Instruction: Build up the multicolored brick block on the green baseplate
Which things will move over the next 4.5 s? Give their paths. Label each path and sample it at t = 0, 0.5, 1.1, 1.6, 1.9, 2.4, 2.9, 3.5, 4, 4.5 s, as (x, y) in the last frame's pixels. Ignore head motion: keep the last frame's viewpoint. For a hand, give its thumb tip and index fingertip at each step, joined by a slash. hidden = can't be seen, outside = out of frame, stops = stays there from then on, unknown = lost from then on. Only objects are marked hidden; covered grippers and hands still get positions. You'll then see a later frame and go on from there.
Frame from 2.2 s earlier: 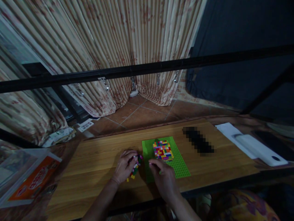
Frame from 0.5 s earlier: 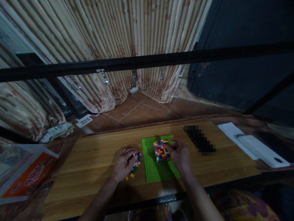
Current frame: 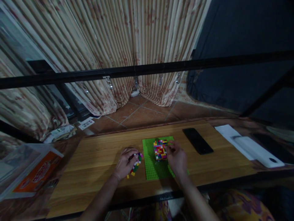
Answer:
small pink toy brick: hidden hidden hidden (149, 159) (155, 154) (172, 148) (168, 147) (167, 147) hidden hidden
right hand: (167, 146)/(168, 142) (144, 161)/(138, 158) (143, 158)/(137, 156) (150, 156)/(148, 156) (157, 154)/(155, 151) (173, 148)/(171, 147) (170, 146)/(168, 147) (169, 145)/(167, 145) (169, 146)/(168, 144) (165, 148)/(163, 145)

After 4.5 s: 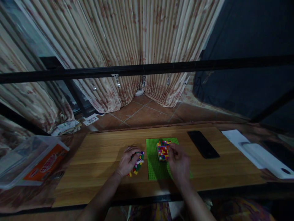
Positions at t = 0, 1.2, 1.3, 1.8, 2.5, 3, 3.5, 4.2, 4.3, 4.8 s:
small green toy brick: hidden hidden hidden hidden hidden hidden (162, 155) (173, 147) stops
left hand: (139, 154)/(143, 153) (129, 147)/(134, 146) (128, 147)/(133, 145) (128, 147)/(133, 146) (130, 147)/(134, 146) stops
right hand: (169, 149)/(166, 146) (146, 162)/(139, 161) (146, 162)/(139, 162) (146, 162)/(142, 161) (151, 162)/(146, 159) (146, 159)/(144, 156) (166, 158)/(163, 153) (176, 148)/(172, 146) stops

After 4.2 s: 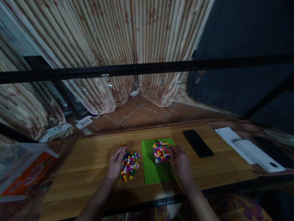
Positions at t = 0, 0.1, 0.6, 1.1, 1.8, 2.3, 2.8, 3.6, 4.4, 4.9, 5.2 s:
small yellow toy brick: (131, 177) (131, 177) (131, 177) (131, 177) hidden hidden (152, 164) (156, 152) (156, 152) hidden hidden
right hand: (171, 149)/(168, 147) (172, 149)/(168, 147) (171, 148)/(169, 147) (170, 147)/(168, 146) (137, 177)/(132, 178) (132, 176)/(130, 178) (153, 165)/(152, 164) (158, 153)/(155, 154) (160, 159)/(154, 152) (164, 158)/(158, 150) (149, 169)/(144, 167)

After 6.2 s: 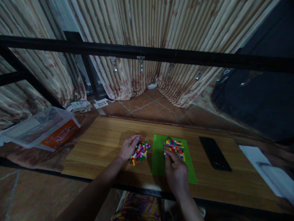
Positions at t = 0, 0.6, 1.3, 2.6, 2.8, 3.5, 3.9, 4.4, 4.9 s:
small colored toy brick: (165, 149) (171, 148) (172, 148) hidden hidden hidden hidden hidden hidden
small dark toy brick: hidden hidden hidden hidden hidden (144, 159) (147, 160) (172, 151) (173, 148)
right hand: (168, 156)/(164, 151) (173, 148)/(171, 149) (176, 153)/(171, 148) (146, 161)/(141, 158) (145, 160)/(141, 157) (147, 162)/(143, 160) (149, 162)/(147, 160) (173, 154)/(172, 152) (176, 150)/(173, 149)

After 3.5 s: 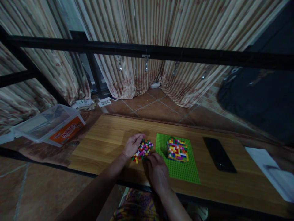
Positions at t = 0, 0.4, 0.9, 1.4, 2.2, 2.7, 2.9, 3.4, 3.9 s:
small dark toy brick: (147, 157) (150, 158) (175, 150) (177, 147) (178, 148) hidden hidden hidden hidden
right hand: (150, 160)/(146, 158) (153, 160)/(150, 158) (176, 153)/(175, 151) (180, 149)/(177, 148) (180, 156)/(175, 146) (161, 160)/(158, 154) (146, 163)/(144, 159) (144, 161)/(143, 161) (149, 165)/(146, 164)

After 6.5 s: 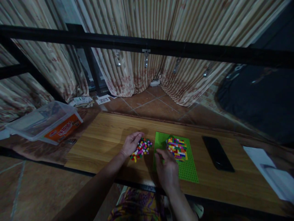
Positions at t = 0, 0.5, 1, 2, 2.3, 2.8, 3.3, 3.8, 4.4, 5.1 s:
small colored toy brick: hidden (149, 154) (170, 151) (181, 150) (182, 149) (182, 149) hidden hidden hidden hidden
small magenta toy brick: hidden hidden hidden hidden hidden hidden hidden hidden (150, 147) (172, 150)
left hand: (142, 135)/(145, 136) (142, 135)/(145, 135) (142, 135)/(145, 136) (142, 135)/(145, 136) (142, 135)/(145, 135) (142, 135)/(145, 136) (142, 134)/(145, 135) (137, 132)/(143, 132) (148, 142)/(153, 140) (140, 134)/(145, 133)
right hand: (160, 154)/(157, 151) (150, 153)/(148, 154) (172, 154)/(170, 153) (183, 149)/(183, 151) (185, 150)/(184, 151) (184, 148)/(183, 150) (173, 151)/(170, 150) (145, 147)/(143, 146) (153, 150)/(149, 147) (174, 153)/(172, 149)

